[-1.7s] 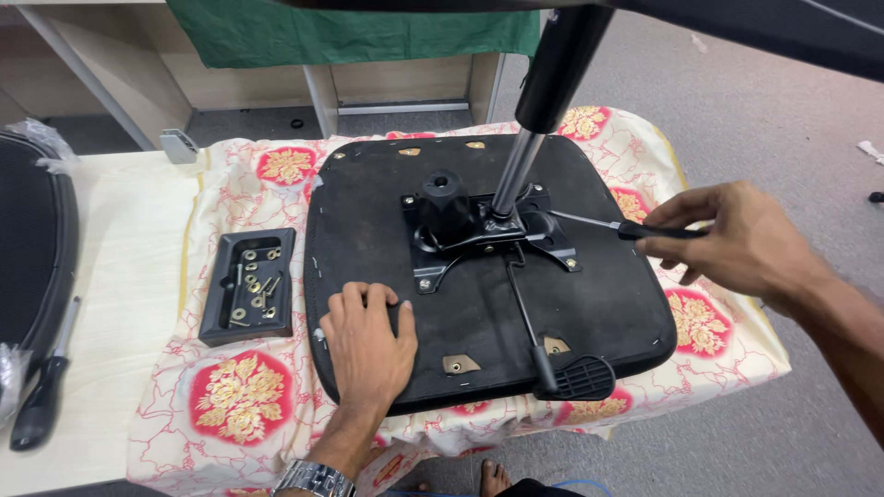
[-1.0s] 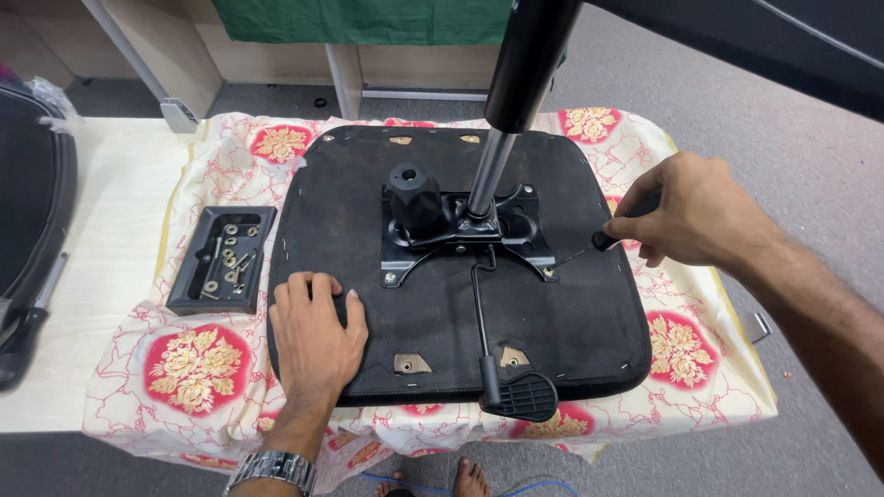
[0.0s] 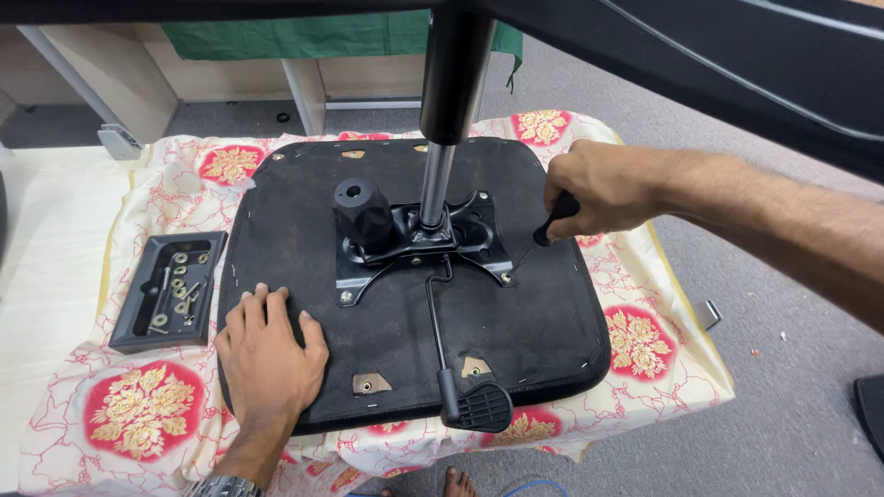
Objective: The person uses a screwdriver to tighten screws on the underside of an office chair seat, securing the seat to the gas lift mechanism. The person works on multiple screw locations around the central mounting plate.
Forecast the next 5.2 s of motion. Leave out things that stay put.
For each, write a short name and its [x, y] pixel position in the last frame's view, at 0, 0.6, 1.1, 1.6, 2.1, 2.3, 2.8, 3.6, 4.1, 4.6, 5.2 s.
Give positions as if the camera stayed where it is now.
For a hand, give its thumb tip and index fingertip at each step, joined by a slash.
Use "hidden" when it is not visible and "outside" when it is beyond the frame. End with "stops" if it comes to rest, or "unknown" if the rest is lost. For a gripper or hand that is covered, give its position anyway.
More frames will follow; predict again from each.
black-handled screwdriver: [546, 233] [547, 239] [541, 242] [545, 241] [535, 240] [537, 238] [543, 233] [539, 236] [548, 232] [521, 235] [541, 233]
right hand: [550, 237]/[560, 221] [551, 228]/[583, 237] [543, 234]/[577, 231] [550, 234]/[585, 233] [537, 233]/[590, 234] [532, 239]/[558, 221] [556, 235]/[592, 224] [546, 222]/[552, 227] [549, 238]/[562, 229] [537, 234]/[516, 226] [545, 228]/[556, 219]

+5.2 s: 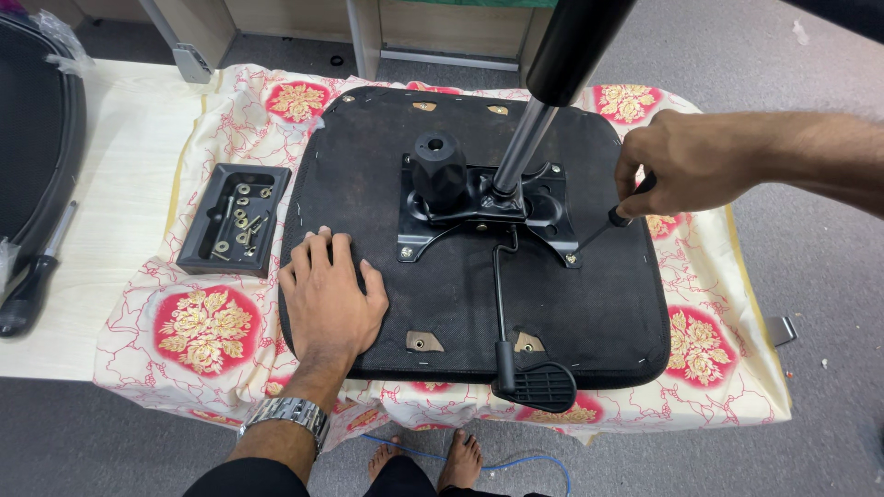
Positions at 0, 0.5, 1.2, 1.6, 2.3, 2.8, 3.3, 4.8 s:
black-handled screwdriver: [620, 214] [621, 224] [625, 223] [626, 224] [600, 216] [616, 220] [610, 214] [601, 212]
right hand: [629, 208]/[638, 201] [629, 221]/[645, 225] [632, 208]/[675, 226] [629, 215]/[676, 220] [611, 209]/[652, 197] [620, 218]/[628, 215] [639, 207]/[643, 202] [612, 200]/[631, 185]

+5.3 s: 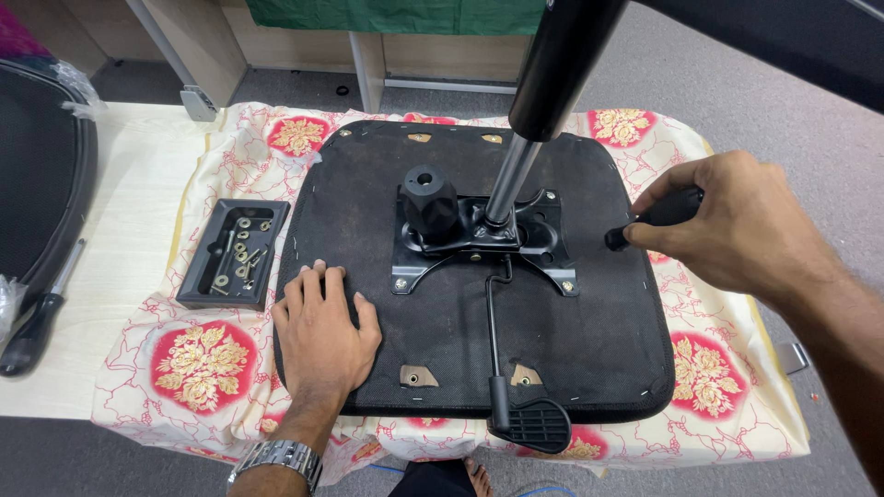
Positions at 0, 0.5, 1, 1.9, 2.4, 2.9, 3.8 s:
black-handled screwdriver: [620, 236] [621, 253] [625, 251] [616, 248] [610, 234] [593, 229] [598, 232]
right hand: [640, 236]/[654, 219] [634, 257]/[645, 236] [637, 251]/[654, 240] [619, 255]/[622, 241] [607, 220]/[618, 196] [597, 182]/[584, 181] [625, 163]/[609, 183]

